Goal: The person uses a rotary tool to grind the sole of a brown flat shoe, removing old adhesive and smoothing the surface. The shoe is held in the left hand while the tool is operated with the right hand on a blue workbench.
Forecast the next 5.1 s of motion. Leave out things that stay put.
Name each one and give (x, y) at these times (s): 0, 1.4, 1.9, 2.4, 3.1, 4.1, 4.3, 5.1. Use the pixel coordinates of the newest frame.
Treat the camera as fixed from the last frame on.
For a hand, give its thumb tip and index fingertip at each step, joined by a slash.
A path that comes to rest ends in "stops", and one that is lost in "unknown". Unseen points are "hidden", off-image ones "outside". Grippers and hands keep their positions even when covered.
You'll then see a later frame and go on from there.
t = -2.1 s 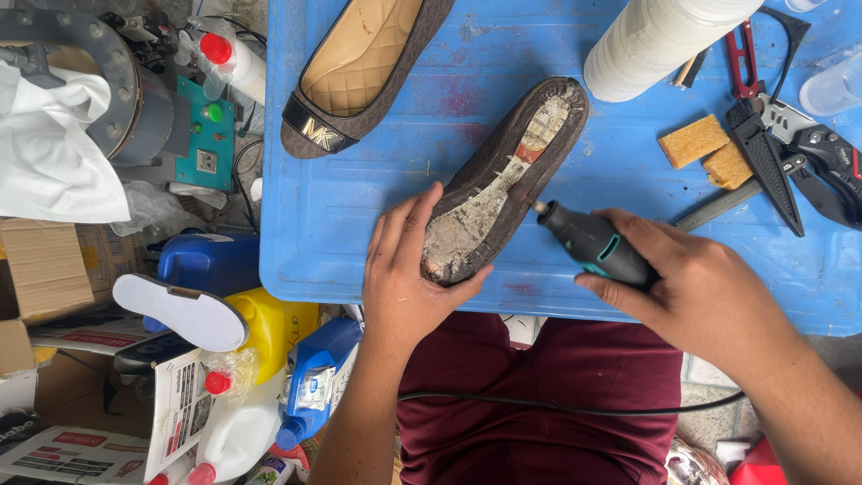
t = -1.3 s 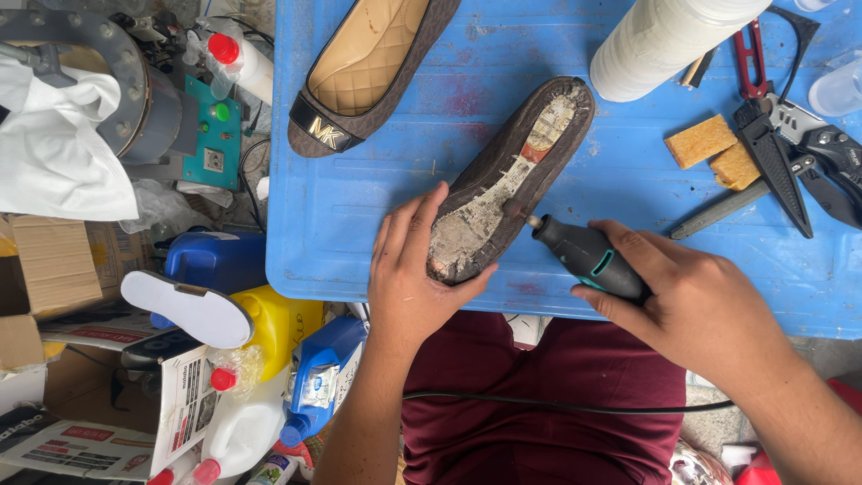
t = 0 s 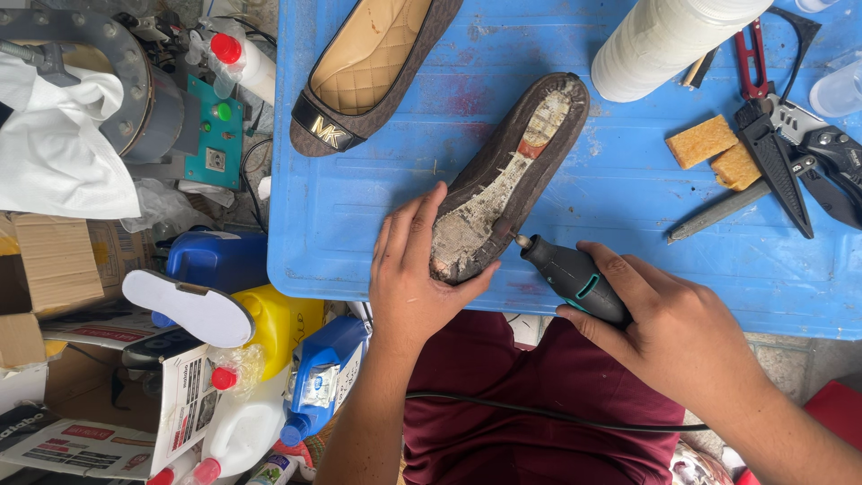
black and teal rotary tool: (590, 288) (596, 281) (601, 280) (600, 278) (610, 264) (606, 264) (606, 264) (596, 273)
right hand: (561, 316)/(588, 243) (576, 314)/(592, 243) (574, 308)/(594, 237) (573, 307)/(595, 241) (583, 300)/(590, 225) (579, 301)/(590, 226) (583, 300)/(590, 225) (569, 302)/(578, 227)

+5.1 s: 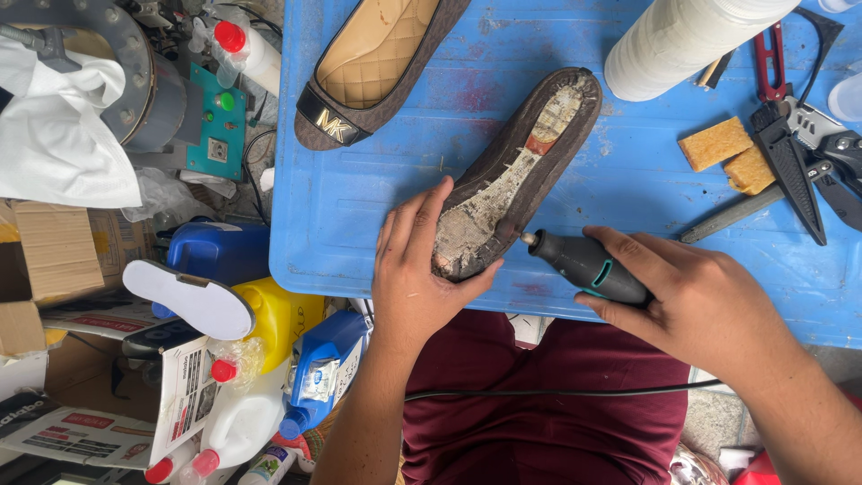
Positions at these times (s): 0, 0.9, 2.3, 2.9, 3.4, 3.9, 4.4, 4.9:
black and teal rotary tool: (606, 275) (615, 259) (628, 249) (630, 243) (621, 251) (640, 232) (621, 245) (625, 241)
right hand: (577, 303)/(588, 227) (587, 288)/(609, 216) (601, 277)/(627, 208) (601, 272)/(632, 198) (596, 279)/(625, 213) (604, 259)/(646, 190) (596, 273)/(633, 203) (594, 266)/(634, 197)

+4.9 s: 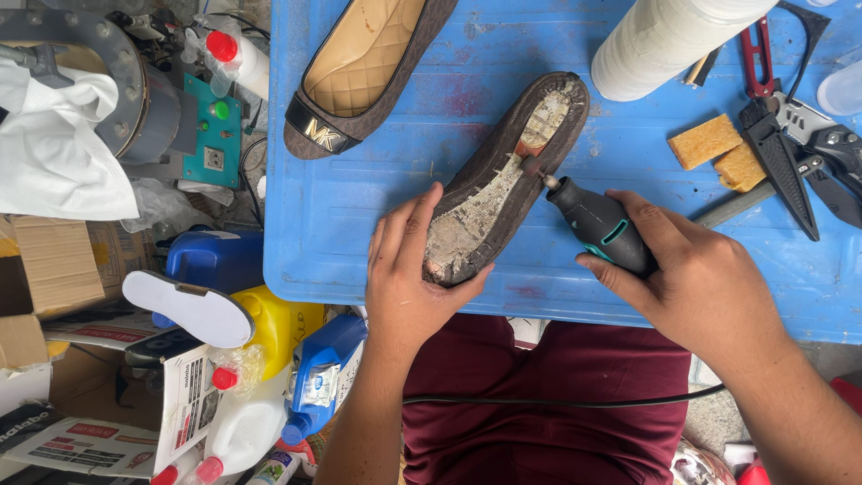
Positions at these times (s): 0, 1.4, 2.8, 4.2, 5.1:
brown flat shoe with stripped sole: (506, 179) (482, 219) (488, 220) (495, 232) (497, 232)
black and teal rotary tool: (614, 238) (673, 248) (676, 293) (650, 270) (623, 281)
left hand: (489, 266)/(434, 186) (459, 304)/(414, 203) (433, 266)/(400, 221) (448, 273)/(431, 223) (447, 275)/(433, 223)
right hand: (584, 263)/(622, 193) (637, 274)/(668, 200) (698, 322)/(648, 260) (624, 284)/(627, 226) (596, 307)/(605, 246)

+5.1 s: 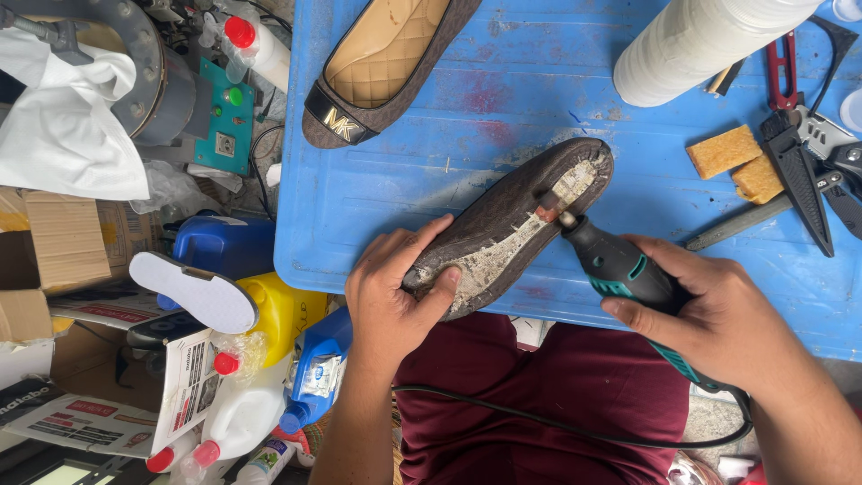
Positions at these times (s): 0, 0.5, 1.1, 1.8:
brown flat shoe with stripped sole: (509, 229) (506, 230) (509, 218) (521, 204)
black and teal rotary tool: (633, 283) (621, 291) (664, 303) (682, 297)
left hand: (457, 271)/(445, 217) (456, 272)/(444, 218) (464, 257)/(440, 210) (498, 212)/(487, 196)
right hand: (605, 308)/(617, 247) (598, 324)/(604, 255) (661, 322)/(629, 265) (706, 322)/(648, 261)

